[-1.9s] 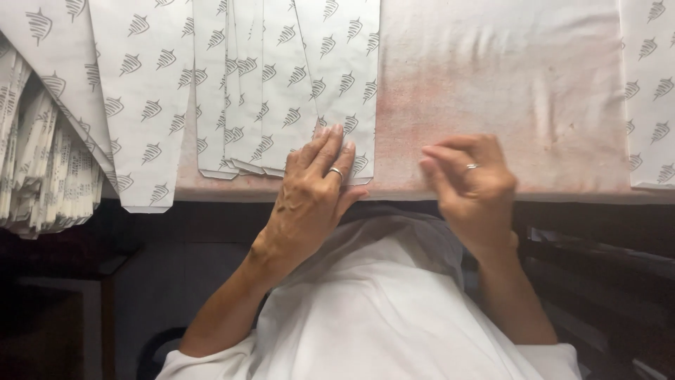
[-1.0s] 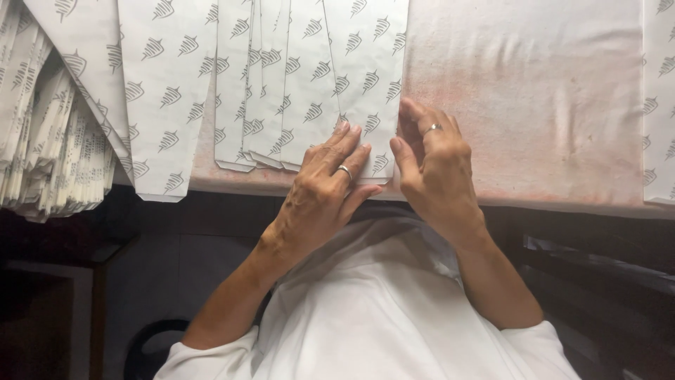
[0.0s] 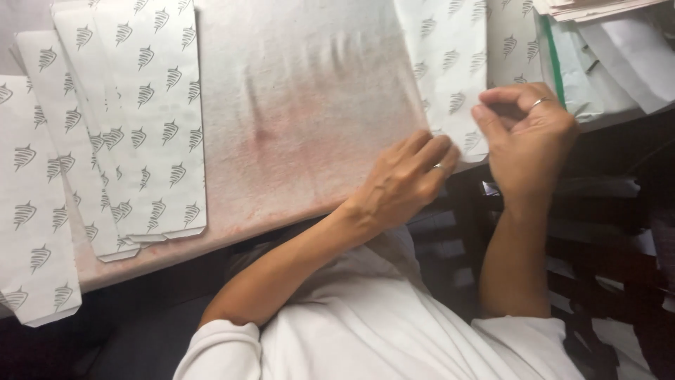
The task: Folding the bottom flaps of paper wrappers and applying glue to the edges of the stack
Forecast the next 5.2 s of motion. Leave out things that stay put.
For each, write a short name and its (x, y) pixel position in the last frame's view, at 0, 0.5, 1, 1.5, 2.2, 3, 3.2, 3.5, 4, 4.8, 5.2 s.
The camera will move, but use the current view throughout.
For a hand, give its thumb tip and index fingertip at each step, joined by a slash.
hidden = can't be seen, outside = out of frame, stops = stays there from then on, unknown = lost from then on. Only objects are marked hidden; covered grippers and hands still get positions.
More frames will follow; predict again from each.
white leaf-print paper wrapper: (448, 63) (465, 64) (468, 67) (468, 71) (463, 64) (459, 63) (459, 63) (468, 60) (468, 54) (472, 61) (472, 61)
white leaf-print paper wrapper: (160, 116) (160, 116) (160, 116) (160, 116) (160, 116) (160, 116) (160, 116) (160, 116) (160, 116) (176, 119) (196, 126)
left hand: (443, 149)/(450, 155) (455, 144)/(468, 159) (480, 142)/(473, 154) (465, 144)/(475, 138) (469, 142)/(472, 145) (450, 151)/(469, 125) (452, 151)/(473, 119) (460, 141)/(476, 116) (458, 148)/(479, 114) (215, 148)/(136, 133) (196, 151)/(163, 132)
right hand: (474, 104)/(483, 95) (494, 145)/(507, 141) (493, 141)/(499, 142) (495, 135)/(503, 137) (519, 138)/(538, 130) (509, 130)/(542, 115) (515, 130)/(543, 115) (518, 132)/(551, 117) (522, 133)/(553, 119) (525, 129)/(528, 122) (366, 156)/(366, 149)

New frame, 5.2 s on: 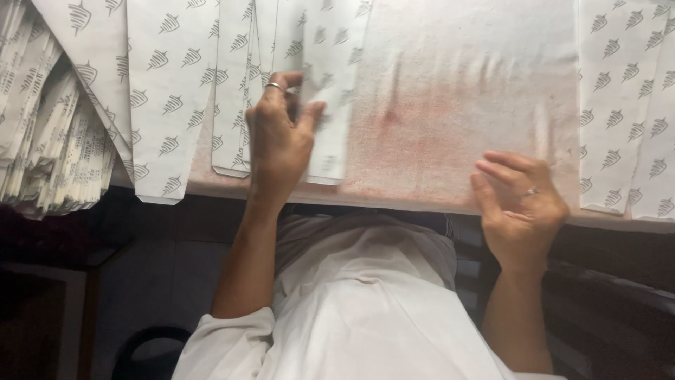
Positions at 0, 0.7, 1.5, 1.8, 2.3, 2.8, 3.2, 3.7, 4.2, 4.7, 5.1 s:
white leaf-print paper wrapper: (332, 84) (459, 105) (450, 105) (450, 107) (446, 106) (446, 100) (442, 98) (551, 107) (555, 115) (555, 115) (563, 117)
white leaf-print paper wrapper: (285, 58) (285, 58) (285, 58) (285, 58) (285, 58) (285, 58) (285, 58) (285, 58) (285, 58) (301, 73) (393, 85)
white leaf-print paper wrapper: hidden hidden hidden hidden hidden hidden hidden hidden hidden (257, 51) (348, 73)
left hand: (325, 106)/(309, 79) (422, 201)/(427, 188) (424, 190)/(422, 193) (428, 189)/(422, 186) (411, 189)/(414, 157) (410, 190)/(414, 159) (412, 189)/(416, 159) (374, 146)/(365, 116) (299, 123)/(253, 88) (280, 117)/(231, 72) (356, 130)/(345, 100)
right hand: (478, 169)/(483, 163) (449, 190)/(458, 185) (443, 193)/(445, 195) (439, 190)/(446, 193) (466, 186)/(467, 175) (446, 174)/(467, 156) (446, 165)/(468, 140) (562, 165)/(575, 156) (571, 174)/(583, 164) (569, 179)/(586, 167) (486, 165)/(494, 160)

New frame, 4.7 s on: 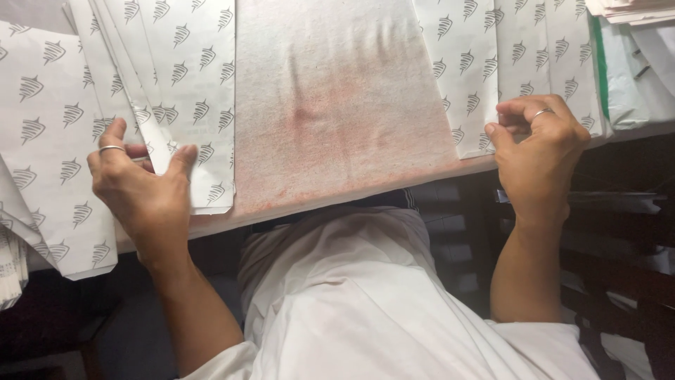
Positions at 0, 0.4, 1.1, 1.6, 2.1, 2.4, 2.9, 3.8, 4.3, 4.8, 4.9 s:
white leaf-print paper wrapper: (462, 65) (467, 67) (467, 67) (467, 67) (467, 67) (467, 67) (467, 67) (467, 67) (467, 67) (478, 74) (479, 75)
white leaf-print paper wrapper: (192, 100) (280, 88) (315, 93) (322, 92) (341, 80) (407, 75) (403, 79) (407, 78) (405, 74) (420, 72) (421, 72)
white leaf-print paper wrapper: (142, 90) (245, 84) (282, 91) (279, 86) (289, 100) (281, 80) (283, 99) stops
white leaf-print paper wrapper: hidden hidden (258, 84) (255, 81) (241, 82) (240, 79) (242, 93) stops
left hand: (193, 149)/(117, 121) (270, 141)/(246, 115) (305, 140)/(287, 119) (314, 145)/(301, 131) (292, 146)/(276, 125) (287, 135)/(259, 118) (414, 161)/(413, 160) (413, 152)/(413, 153) (398, 154)/(399, 129) (411, 154)/(414, 127) (414, 154)/(415, 128)
right hand: (491, 124)/(501, 110) (404, 138)/(409, 131) (342, 148)/(377, 118) (332, 144)/(374, 108) (383, 109)/(396, 109) (432, 105)/(447, 114) (457, 124)/(471, 130) (433, 152)/(434, 150) (506, 137)/(506, 131) (487, 142)/(507, 128) (501, 136)/(509, 125)

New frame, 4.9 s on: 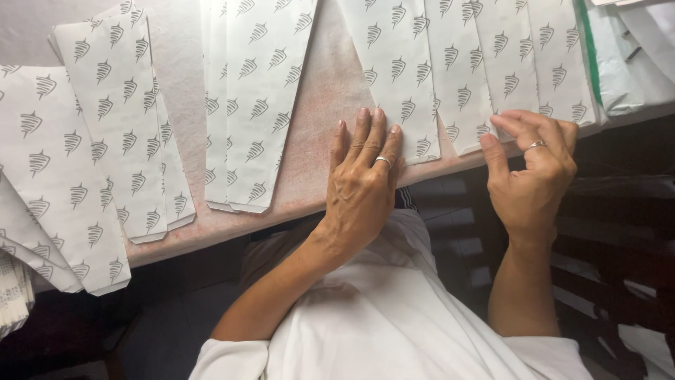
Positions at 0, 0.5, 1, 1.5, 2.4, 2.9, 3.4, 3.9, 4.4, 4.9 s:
white leaf-print paper wrapper: (263, 106) (263, 106) (263, 106) (264, 86) (278, 113) (320, 94) (322, 94) (324, 95) (322, 99) (312, 102)
white leaf-print paper wrapper: (218, 103) (218, 103) (218, 103) (218, 103) (214, 104) (233, 118) (233, 118) (233, 118) (233, 118) (233, 112)
left hand: (398, 154)/(396, 128) (394, 154)/(395, 129) (398, 155)/(397, 129) (304, 144)/(285, 123) (270, 147)/(252, 139) (309, 150)/(305, 144) (354, 175)/(359, 175) (357, 176)/(363, 177) (362, 171)/(360, 172) (301, 148)/(297, 134)
right hand: (485, 130)/(493, 118) (504, 131)/(488, 123) (476, 135)/(478, 128) (450, 138)/(459, 137) (306, 157)/(315, 131) (359, 124)/(365, 111) (385, 117)/(388, 117) (382, 168)/(380, 170) (373, 166)/(381, 166) (386, 163)/(380, 164)

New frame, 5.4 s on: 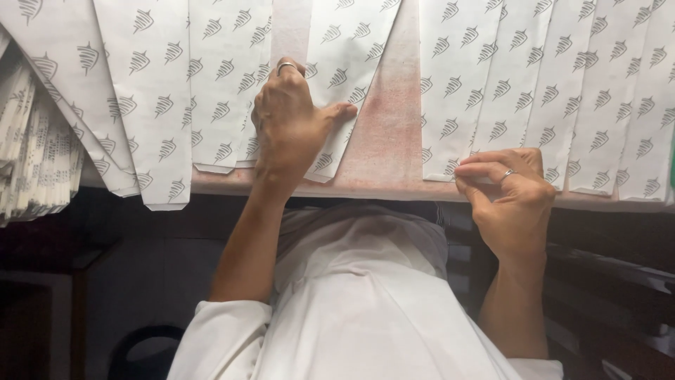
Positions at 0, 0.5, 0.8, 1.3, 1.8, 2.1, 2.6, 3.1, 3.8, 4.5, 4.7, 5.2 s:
white leaf-print paper wrapper: (346, 82) (340, 82) (358, 95) (392, 92) (399, 90) (396, 91) (400, 91) (399, 94) (404, 88) stops
white leaf-print paper wrapper: hidden (362, 94) (346, 92) (316, 89) (310, 90) (310, 90) (310, 90) (310, 90) (309, 91) (323, 80) (314, 74) (347, 87)
left hand: (356, 109)/(306, 84) (338, 93)/(317, 90) (352, 100)/(338, 92) (320, 96)/(271, 55) (399, 181)/(387, 180) (393, 176)/(387, 177) (393, 174)/(387, 174) (388, 168)/(385, 171) (330, 139)/(295, 106) (322, 116)/(304, 78) (314, 101)/(298, 77) (344, 124)/(332, 102)
right hand: (458, 172)/(457, 173) (452, 163)/(439, 162) (395, 129)/(405, 110) (409, 122)/(426, 101) (419, 120)/(433, 104) (426, 125)/(432, 126) (406, 174)/(410, 177) (404, 170)/(410, 173) (415, 169)/(406, 169) (409, 173)/(404, 166) stops

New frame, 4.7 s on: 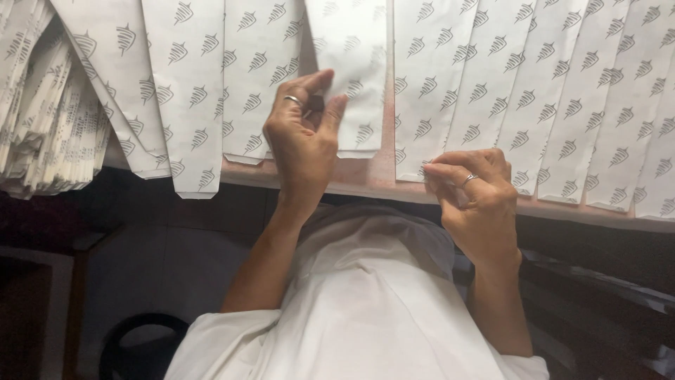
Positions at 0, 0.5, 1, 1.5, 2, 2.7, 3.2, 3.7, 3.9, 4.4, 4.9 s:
white leaf-print paper wrapper: (350, 69) (378, 85) stops
white leaf-print paper wrapper: (258, 74) (258, 74) (258, 74) (258, 74) (258, 74) (258, 74) (271, 78) (283, 66) (319, 83) (309, 84) (295, 85)
white leaf-print paper wrapper: (188, 93) (188, 93) (188, 93) (188, 93) (198, 102) (222, 110) (212, 88) (212, 88) (242, 91) (244, 97) (244, 97)
left hand: (344, 96)/(330, 72) (368, 122)/(359, 99) (364, 129)/(357, 105) (358, 165)/(363, 164) (356, 173)/(360, 173) (349, 166)/(355, 163) (291, 116)/(236, 81) (273, 85)/(246, 59) (306, 117)/(297, 104) (308, 117)/(307, 104) (309, 135)/(307, 120)
right hand: (428, 175)/(426, 169) (430, 177)/(426, 168) (383, 181)/(375, 172) (377, 177)/(370, 171) (380, 179)/(371, 173) (378, 167)/(375, 169) (379, 165)/(376, 173) (384, 166)/(378, 175) (381, 169)/(375, 173) (352, 172)/(343, 168) (324, 171)/(319, 166)

